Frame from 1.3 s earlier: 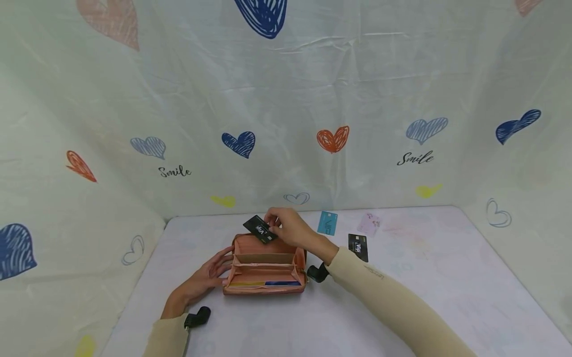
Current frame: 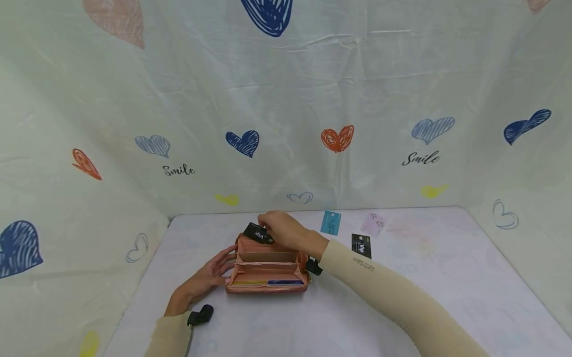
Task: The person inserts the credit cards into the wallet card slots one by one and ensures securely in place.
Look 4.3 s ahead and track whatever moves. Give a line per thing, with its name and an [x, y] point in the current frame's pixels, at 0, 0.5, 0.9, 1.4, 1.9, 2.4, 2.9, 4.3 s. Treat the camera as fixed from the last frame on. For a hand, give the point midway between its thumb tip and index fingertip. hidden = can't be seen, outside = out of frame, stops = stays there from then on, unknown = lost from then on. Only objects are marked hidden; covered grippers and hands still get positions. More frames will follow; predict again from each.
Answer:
right hand: [258, 232] [255, 235] [255, 236] [253, 238] [251, 235] [249, 238] [249, 247] [345, 234]

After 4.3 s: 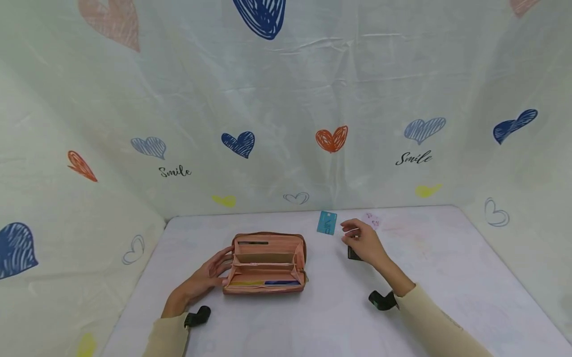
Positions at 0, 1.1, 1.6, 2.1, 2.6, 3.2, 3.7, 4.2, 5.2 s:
black VIP card: [356, 249] [357, 247] [352, 247] [349, 251] [348, 254] [341, 251] [333, 242] [317, 235] [293, 227]
right hand: [341, 233] [359, 247] [350, 248] [348, 249] [349, 247] [344, 244] [336, 236] [319, 228] [293, 221]

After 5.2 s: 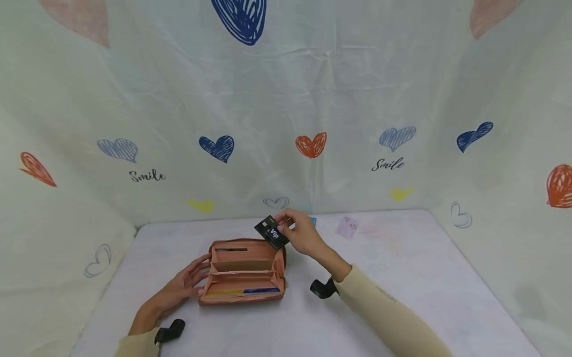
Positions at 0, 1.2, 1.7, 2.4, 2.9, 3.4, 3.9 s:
black VIP card: [273, 232] [265, 241] [263, 243] [262, 244] [262, 249] stops
right hand: [273, 226] [265, 236] [260, 240] [257, 243] [255, 250] [256, 253] [270, 249]

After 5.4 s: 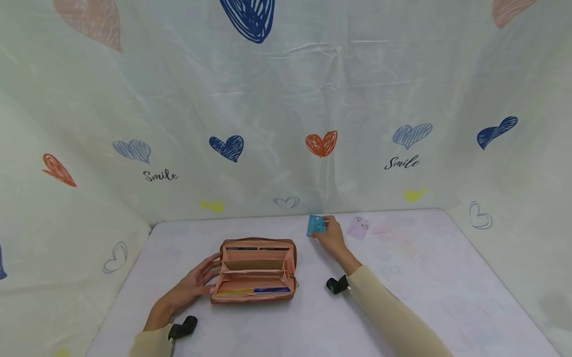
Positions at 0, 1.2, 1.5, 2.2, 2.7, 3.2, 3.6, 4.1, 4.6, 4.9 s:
blue card: [316, 226] [308, 223] [307, 223] [319, 231] [319, 233] [304, 230] [291, 230] [266, 232] [248, 240] [248, 239]
right hand: [316, 227] [315, 235] [313, 232] [322, 235] [323, 230] [309, 227] [294, 226] [268, 227] [247, 236] [247, 235]

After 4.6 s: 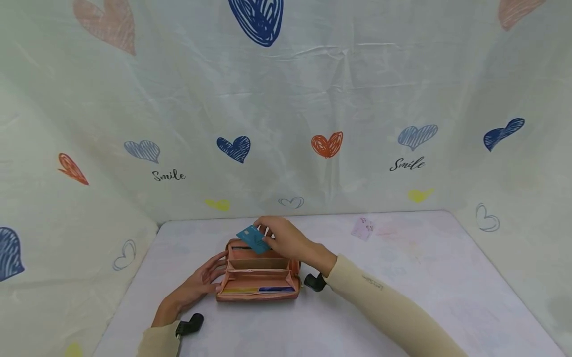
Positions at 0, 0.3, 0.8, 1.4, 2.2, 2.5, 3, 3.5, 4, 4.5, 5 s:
blue card: [254, 239] [254, 238] [251, 241] [250, 242] [246, 243] stops
right hand: [253, 235] [253, 234] [250, 238] [246, 238] [239, 241] [238, 245] [238, 247] [235, 248] [234, 251] [236, 246] [239, 246]

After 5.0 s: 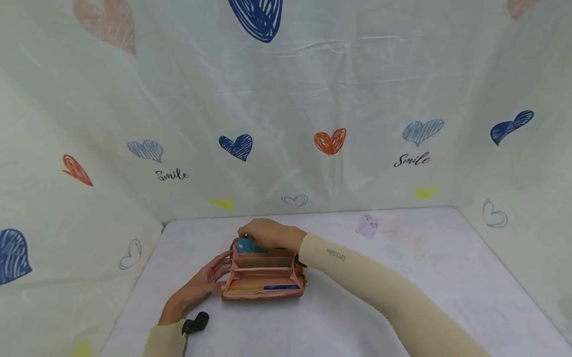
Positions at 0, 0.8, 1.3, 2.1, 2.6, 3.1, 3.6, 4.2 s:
right hand: [243, 244] [242, 244] [243, 247] [242, 252] [262, 243] [320, 229] [365, 228] [379, 232]

